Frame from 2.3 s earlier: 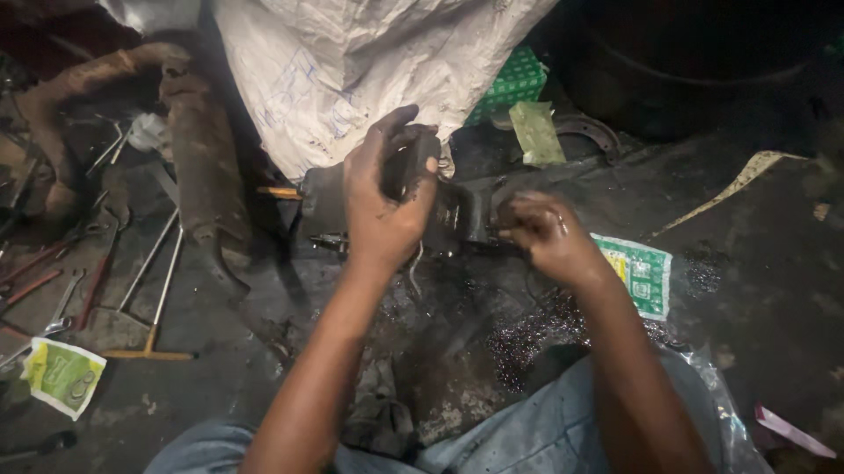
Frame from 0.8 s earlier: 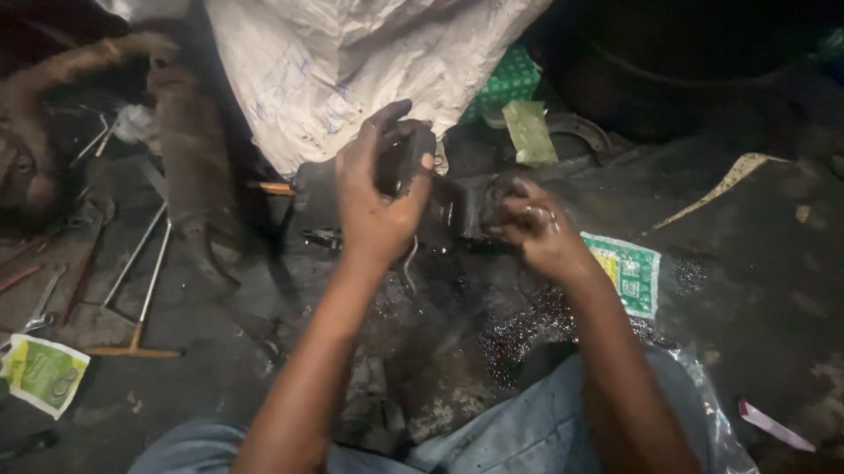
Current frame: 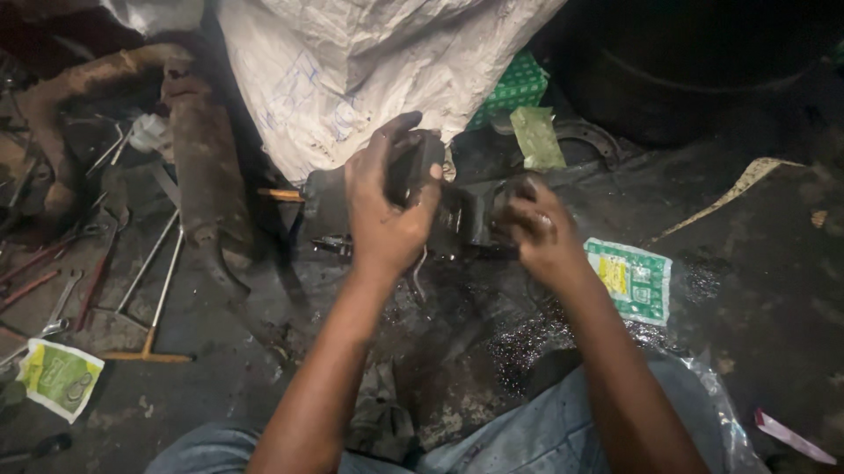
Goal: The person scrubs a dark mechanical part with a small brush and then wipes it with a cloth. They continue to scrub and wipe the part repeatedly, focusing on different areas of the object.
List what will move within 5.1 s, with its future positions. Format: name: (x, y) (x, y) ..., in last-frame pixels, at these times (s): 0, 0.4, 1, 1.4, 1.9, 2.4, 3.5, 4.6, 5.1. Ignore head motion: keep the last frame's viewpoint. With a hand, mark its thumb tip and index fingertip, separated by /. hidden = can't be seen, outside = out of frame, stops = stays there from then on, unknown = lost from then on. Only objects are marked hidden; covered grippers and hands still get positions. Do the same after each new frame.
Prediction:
small thin brush: (504, 219) (499, 209) (500, 217) (504, 209) (510, 224) (508, 218) (579, 213) (534, 210) (507, 224)
left hand: (435, 173)/(411, 118) (441, 175)/(414, 114) (446, 185)/(409, 109) (442, 181)/(410, 110) (438, 186)/(410, 117) (416, 175)/(406, 123) (409, 173)/(399, 126) (411, 179)/(403, 133) (411, 177)/(403, 132)
right hand: (512, 225)/(513, 199) (512, 224)/(511, 198) (515, 233)/(513, 211) (517, 222)/(517, 197) (519, 237)/(521, 213) (517, 230)/(518, 202) (577, 186)/(569, 178) (537, 199)/(529, 202) (506, 235)/(521, 206)

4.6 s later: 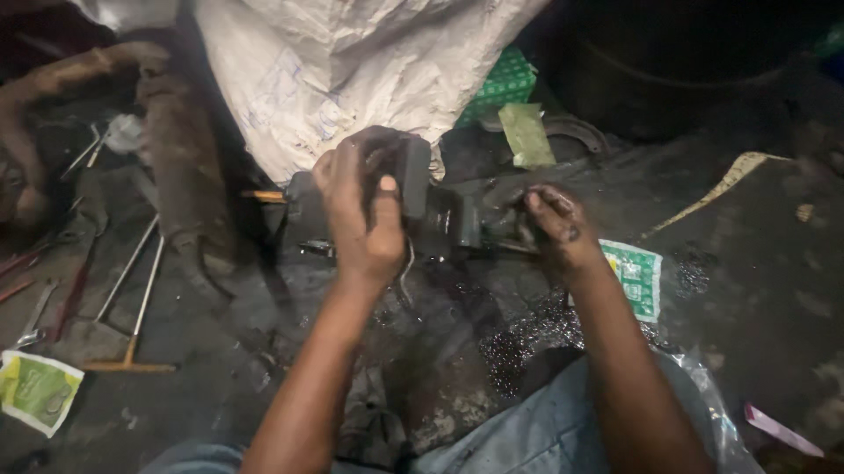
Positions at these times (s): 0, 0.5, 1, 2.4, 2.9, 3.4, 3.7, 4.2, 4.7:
dark greasy engine casing: (386, 201) (386, 194) (385, 197) (373, 209) (372, 206) (369, 209) (369, 213) (368, 213) (360, 213)
small thin brush: (522, 211) (495, 226) (495, 210) (459, 213) (460, 206) (468, 169) (466, 173) (467, 188) (459, 199)
left hand: (394, 184)/(385, 136) (394, 182)/(385, 135) (395, 177)/(379, 132) (401, 201)/(384, 140) (401, 197)/(386, 144) (397, 198)/(381, 136) (396, 199)/(382, 137) (391, 201)/(378, 129) (385, 185)/(363, 124)
right hand: (525, 199)/(517, 203) (495, 237)/(509, 206) (506, 226)/(510, 201) (470, 227)/(477, 207) (474, 206)/(482, 183) (473, 180)/(470, 168) (472, 182)/(468, 172) (475, 204)/(478, 182) (471, 201)/(469, 180)

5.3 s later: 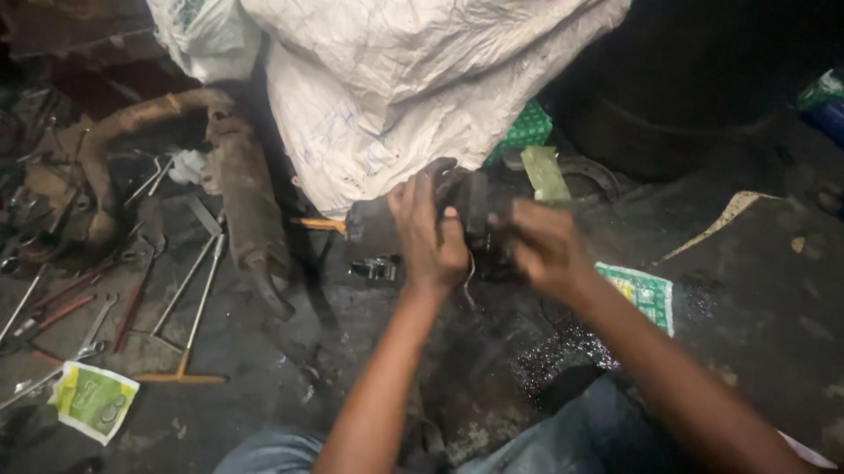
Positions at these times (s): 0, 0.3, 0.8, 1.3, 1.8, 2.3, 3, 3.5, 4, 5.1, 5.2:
dark greasy engine casing: (431, 226) (432, 228) (433, 224) (440, 264) (436, 262) (436, 262) (436, 262) (436, 262) (430, 243) stops
small thin brush: (497, 221) (502, 196) (499, 214) (481, 224) hidden hidden hidden (542, 217) (504, 204) (497, 222) (501, 195)
left hand: (457, 210)/(441, 158) (456, 208)/(444, 160) (455, 196)/(424, 155) (450, 223)/(442, 178) outside (556, 217)/(517, 163) (380, 203)/(423, 169) (430, 222)/(420, 182) (471, 247)/(450, 193) stops
right hand: (513, 239)/(504, 216) (512, 226)/(502, 202) (512, 238)/(497, 211) (504, 249)/(491, 236) (505, 257)/(487, 237) (509, 244)/(495, 227) (518, 275)/(503, 247) (537, 228)/(542, 208) (501, 211)/(515, 192) (499, 230)/(505, 212) (499, 209)/(511, 186)

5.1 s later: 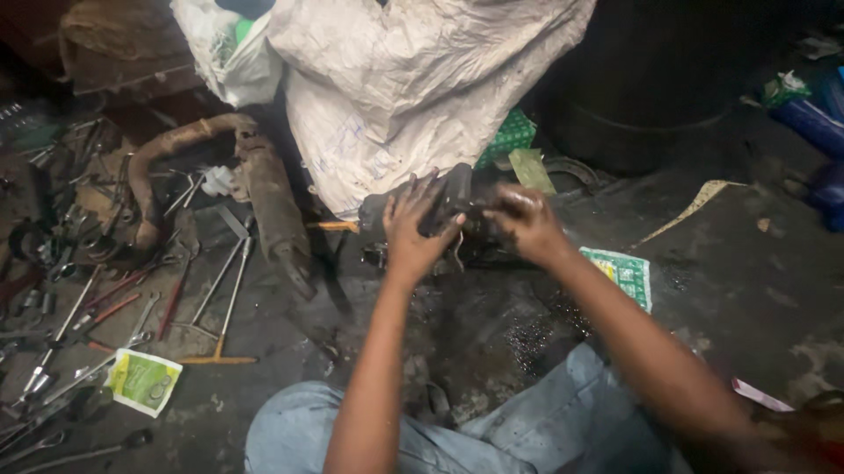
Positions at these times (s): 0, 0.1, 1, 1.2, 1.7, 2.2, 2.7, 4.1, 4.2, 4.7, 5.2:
small thin brush: (485, 205) (487, 182) (486, 181) (482, 210) (487, 188) (484, 189) (481, 204) (490, 228) (491, 233) (544, 251) (543, 249)
left hand: (464, 221)/(444, 179) (464, 222)/(443, 179) (463, 221)/(445, 179) (462, 219)/(442, 177) (463, 218)/(443, 177) (462, 216)/(443, 175) (459, 214)/(440, 176) (475, 231)/(461, 209) (468, 239)/(456, 218) (356, 297)/(361, 266) (373, 267)/(360, 254)
right hand: (487, 212)/(491, 197) (486, 194)/(495, 174) (488, 191)/(495, 175) (488, 215)/(499, 192) (493, 208)/(490, 192) (486, 203)/(485, 192) (486, 212)/(491, 194) (509, 249)/(496, 228) (514, 255)/(501, 234) (540, 256)/(556, 247) (546, 258)/(572, 248)

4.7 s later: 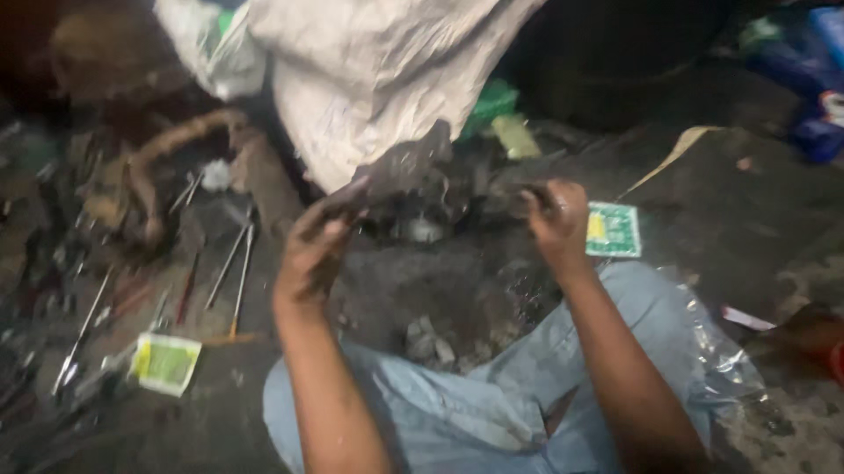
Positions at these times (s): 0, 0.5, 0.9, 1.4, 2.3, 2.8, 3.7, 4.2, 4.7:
small thin brush: (530, 191) (531, 198) (521, 204) (522, 200) (522, 204) (507, 219) (506, 217) (524, 216) (512, 217)
left hand: (354, 230)/(356, 206) (368, 216)/(355, 205) (370, 214)/(347, 194) (331, 172)/(337, 174) (355, 230)/(336, 225) (387, 231)/(369, 223) (352, 172)/(397, 169) (317, 179)/(394, 148) (315, 178)/(389, 152)
right hand: (527, 197)/(541, 185) (535, 207)/(559, 194) (526, 209)/(537, 202) (526, 209)/(536, 200) (528, 213)/(538, 207) (512, 232)/(529, 212) (509, 224)/(518, 211) (545, 209)/(525, 190) (521, 222)/(514, 187)

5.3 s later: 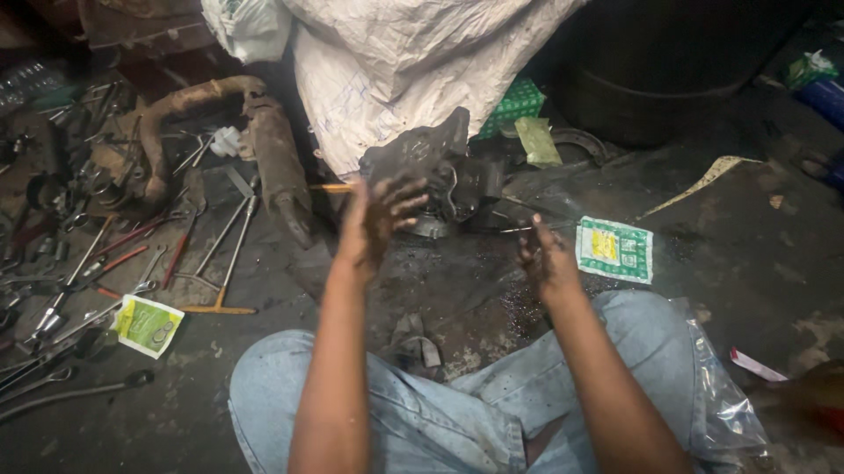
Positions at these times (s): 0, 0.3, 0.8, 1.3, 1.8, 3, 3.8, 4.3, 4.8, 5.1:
small thin brush: (522, 229) (511, 230) (513, 229) (515, 228) (516, 229) (518, 232) (517, 231) (516, 228) (522, 221) (474, 194)
left hand: (355, 178)/(413, 175) (437, 189)/(449, 203) (447, 172)/(435, 172) (433, 170)/(432, 184) (426, 176)/(412, 165) (417, 193)/(412, 161) (418, 199)/(431, 155) (424, 202)/(433, 155) (396, 167)/(387, 166) (410, 173)/(416, 176)
right hand: (536, 220)/(533, 228) (525, 226)/(526, 230) (528, 227)/(529, 230) (527, 227)/(531, 228) (530, 227)/(534, 228) (530, 227)/(533, 230) (531, 227)/(532, 229) (530, 227)/(528, 232) (531, 219)/(526, 228) (484, 195)/(491, 181)

